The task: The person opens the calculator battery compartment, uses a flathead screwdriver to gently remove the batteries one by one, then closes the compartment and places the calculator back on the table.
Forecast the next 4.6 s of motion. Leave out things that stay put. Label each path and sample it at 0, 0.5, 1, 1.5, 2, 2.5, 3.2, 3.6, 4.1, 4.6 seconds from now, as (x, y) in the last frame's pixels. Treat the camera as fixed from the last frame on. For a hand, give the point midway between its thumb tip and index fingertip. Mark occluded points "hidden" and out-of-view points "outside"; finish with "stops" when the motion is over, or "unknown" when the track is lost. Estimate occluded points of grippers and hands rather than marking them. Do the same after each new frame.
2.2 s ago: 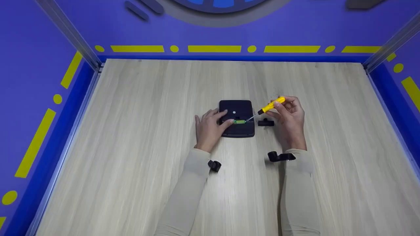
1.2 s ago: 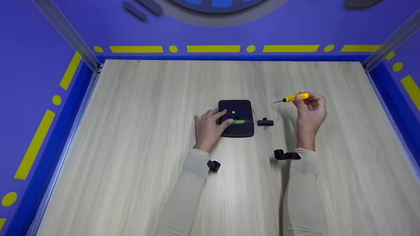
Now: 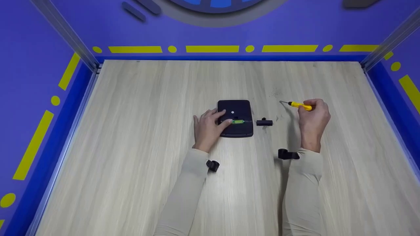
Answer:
yellow-handled screwdriver: (296, 105) (292, 111) (289, 114) stops
right hand: (305, 108) (299, 118) (294, 124) (294, 123) (286, 114) (269, 112) (250, 117) (242, 123) stops

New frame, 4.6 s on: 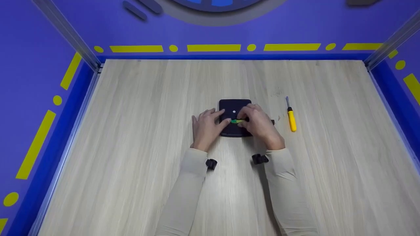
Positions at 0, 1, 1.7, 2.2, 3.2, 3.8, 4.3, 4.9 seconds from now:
green battery: (238, 121) (240, 119) (257, 109) (264, 107) stops
right hand: (242, 124) (242, 122) (259, 113) (266, 112) stops

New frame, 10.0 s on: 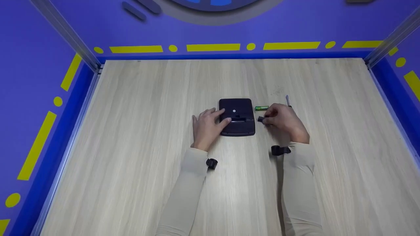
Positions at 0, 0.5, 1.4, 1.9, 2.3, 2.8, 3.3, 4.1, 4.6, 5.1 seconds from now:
black battery cover: (263, 120) (263, 120) (263, 121) (264, 118) (262, 114) (256, 113) (247, 114) (240, 117) (238, 119) (237, 120)
right hand: (267, 121) (267, 122) (266, 120) (268, 116) (267, 112) (261, 111) (253, 112) (245, 115) (241, 117) (240, 118)

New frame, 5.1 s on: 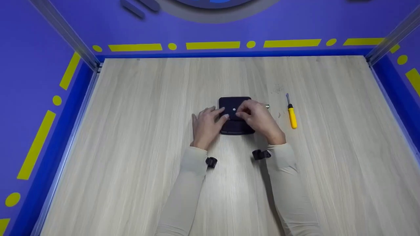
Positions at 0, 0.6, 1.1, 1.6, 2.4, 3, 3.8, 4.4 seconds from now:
right hand: (240, 117) (240, 117) (239, 117) (239, 116) (240, 116) (241, 115) (243, 115) (253, 112)

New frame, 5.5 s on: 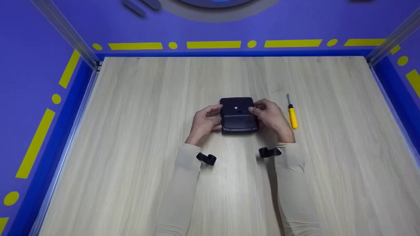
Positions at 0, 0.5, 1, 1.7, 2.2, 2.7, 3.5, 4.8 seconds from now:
black calculator: (238, 115) (239, 114) (241, 109) (241, 104) (239, 104) (236, 107) stops
left hand: (225, 116) (226, 116) (226, 112) (225, 108) (225, 106) (222, 105) (219, 106) (219, 109)
right hand: (254, 110) (254, 108) (260, 104) (258, 103) (258, 104) (255, 104) stops

